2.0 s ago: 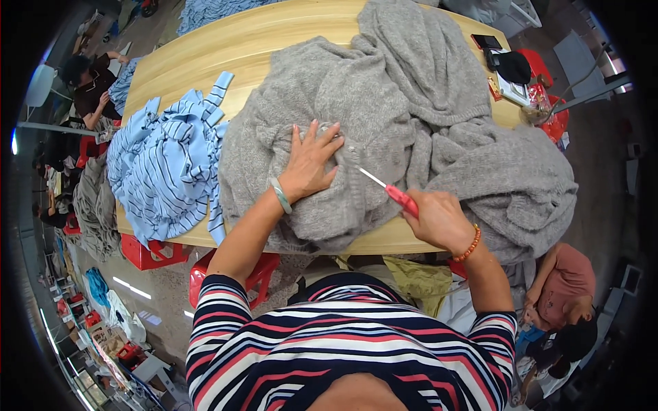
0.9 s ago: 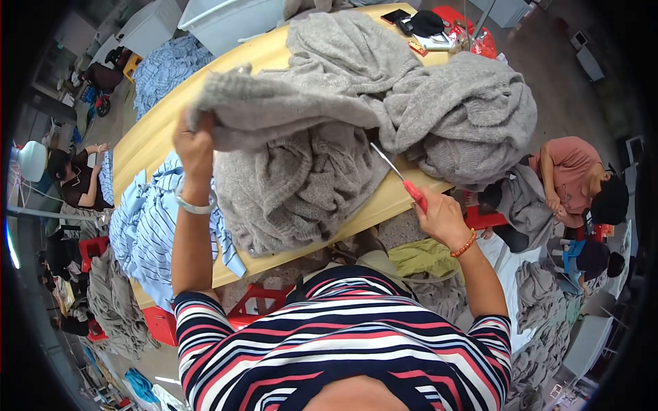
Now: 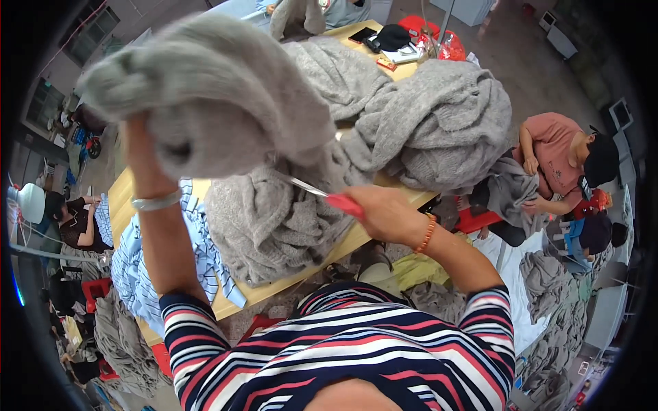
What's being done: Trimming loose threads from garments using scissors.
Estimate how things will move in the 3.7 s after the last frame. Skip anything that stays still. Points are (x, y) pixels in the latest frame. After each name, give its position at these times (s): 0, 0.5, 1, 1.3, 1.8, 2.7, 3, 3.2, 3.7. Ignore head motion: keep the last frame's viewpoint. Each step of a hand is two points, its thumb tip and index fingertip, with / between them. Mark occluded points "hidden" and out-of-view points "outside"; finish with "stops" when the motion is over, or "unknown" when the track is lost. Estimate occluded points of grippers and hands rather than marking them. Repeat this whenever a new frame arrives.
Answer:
red-handled tool with metal tip: (341, 202) (454, 113) (482, 118) (506, 131) (353, 185) (361, 175) (366, 186) (357, 178) (359, 189)
grey knit cardigan: (216, 98) (448, 3) (475, 91) (452, 87) (379, 106) (379, 106) (379, 106) (379, 106) hidden
grey knit cardigan: (272, 226) (272, 226) (272, 226) (272, 226) (272, 226) (272, 226) (266, 172) (267, 172) (263, 178)
left hand: (161, 100)/(164, 76) outside (452, 141)/(452, 115) (435, 149)/(433, 120) (298, 197)/(266, 180) (302, 196)/(294, 181) (314, 183)/(309, 166) (299, 182)/(289, 166) (287, 192)/(274, 175)
right hand: (359, 212)/(352, 200) (445, 108)/(449, 79) (481, 126)/(483, 116) (494, 132)/(498, 122) (356, 192)/(343, 175) (369, 183)/(357, 167) (378, 193)/(363, 178) (370, 182)/(357, 171) (372, 195)/(357, 185)

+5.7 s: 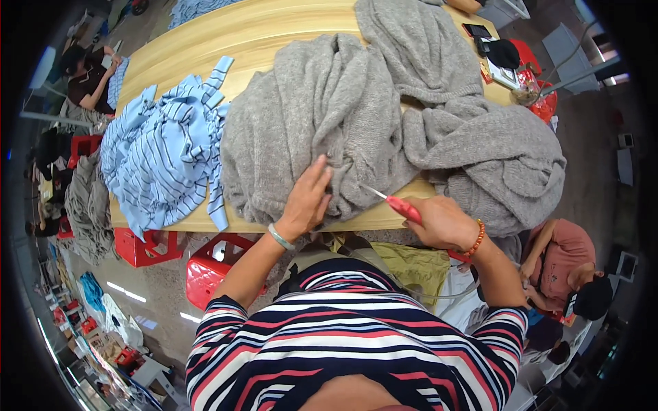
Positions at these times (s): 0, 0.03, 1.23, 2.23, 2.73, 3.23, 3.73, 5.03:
red-handled tool with metal tip: (401, 207) (402, 203) (280, 232) (384, 190) (366, 164) (502, 31) (559, 56) (374, 163)
grey knit cardigan: (314, 123) (314, 123) (314, 123) (316, 121) (284, 136) (321, 128) (272, 79) (314, 117)
left hand: (331, 198)/(333, 170) (329, 201)/(328, 173) (300, 168)/(293, 150) (312, 148)/(311, 125) (340, 189)/(334, 162) (289, 210)/(263, 187) (96, 106)/(106, 90) (340, 159)/(340, 131)
right hand: (406, 222)/(406, 211) (407, 218)/(408, 206) (302, 240)/(302, 234) (378, 204)/(374, 198) (342, 188)/(349, 185) (466, 49)/(461, 43) (520, 79)/(516, 78) (384, 177)/(388, 168)

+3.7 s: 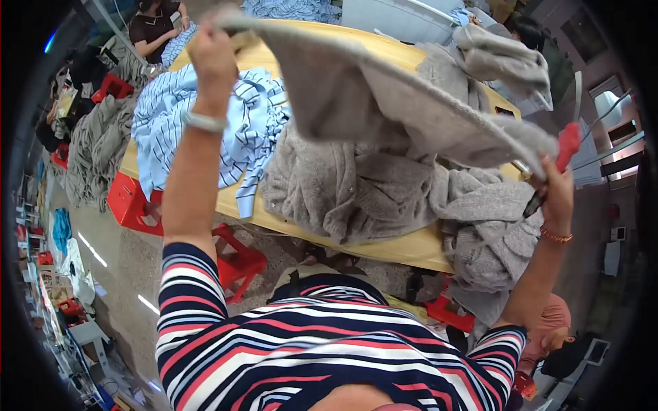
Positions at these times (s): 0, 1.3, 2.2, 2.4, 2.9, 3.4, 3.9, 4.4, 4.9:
red-handled tool with metal tip: (569, 142) (413, 198) (405, 223) (388, 219) (387, 204) (377, 164) (376, 208) (394, 229) (437, 254)
grey knit cardigan: (380, 98) (370, 146) (369, 144) (362, 142) (362, 139) (362, 139) (362, 139) (362, 139) (414, 142)
left hand: (218, 28)/(234, 22) (379, 189)/(386, 165) (316, 168)/(312, 162) (322, 172)/(321, 167) (314, 188)/(310, 179) (347, 152)/(345, 127) (343, 159)/(343, 132) (341, 193)/(351, 148) (426, 137)/(438, 132)
right hand: (541, 153)/(538, 153) (418, 211)/(422, 205) (414, 234)/(410, 220) (401, 230)/(395, 216) (397, 215)/(392, 200) (384, 176)/(386, 169) (385, 219)/(388, 213) (400, 244)/(402, 237) (433, 266)/(438, 250)

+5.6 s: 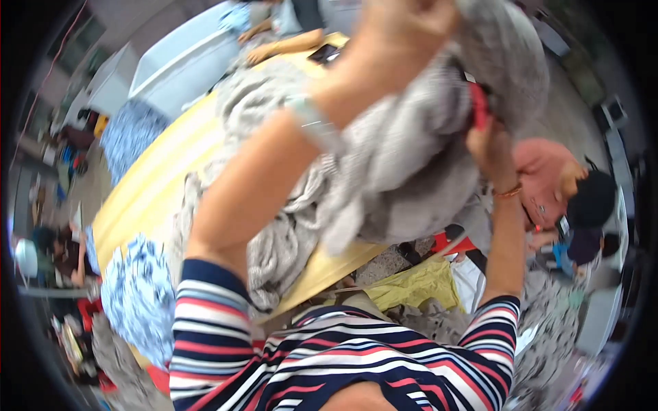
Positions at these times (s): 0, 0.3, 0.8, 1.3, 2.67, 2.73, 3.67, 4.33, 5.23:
red-handled tool with metal tip: (478, 106) (458, 152) (295, 228) (268, 314) (270, 317) (269, 314) (293, 280) (301, 264) (290, 313)
grey knit cardigan: (437, 139) (404, 153) (416, 153) stops
grey knit cardigan: (272, 247) (272, 247) (189, 273) (190, 278) (218, 255) (218, 255) (217, 256) (190, 225) (242, 210)
left hand: (446, 32)/(432, 7) (360, 194)/(359, 175) (244, 292)/(226, 285) (225, 278)/(226, 279) (235, 288)/(219, 274) (242, 296)/(223, 284) (218, 299)/(209, 285) (133, 240)/(141, 225) (211, 216)/(206, 211)
right hand: (466, 131)/(472, 123) (455, 164)/(460, 143) (301, 240)/(284, 218) (276, 314)/(263, 302) (283, 325)/(270, 311) (283, 322)/(271, 307) (302, 286)/(292, 271) (310, 276)/(306, 263) (301, 322)/(304, 319)

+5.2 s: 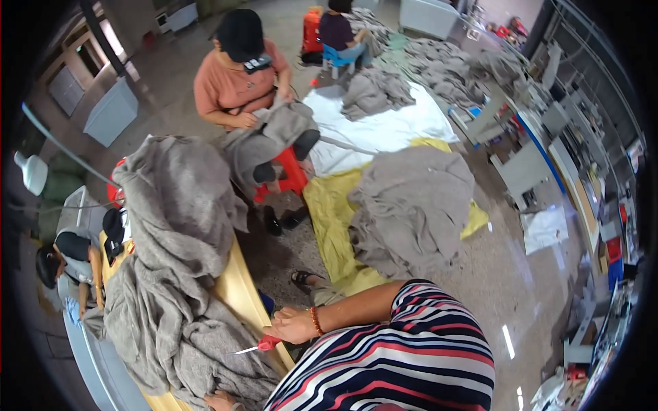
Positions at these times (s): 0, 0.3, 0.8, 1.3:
grey knit cardigan: (216, 360) (204, 358) (201, 351) (236, 377)
left hand: (212, 386)/(208, 389) (205, 384)/(198, 387) (205, 378)/(198, 382) (188, 393)/(192, 396)
right hand: (280, 336)/(278, 332) (285, 332)/(286, 329) (286, 347)/(284, 342) (286, 340)/(277, 339)

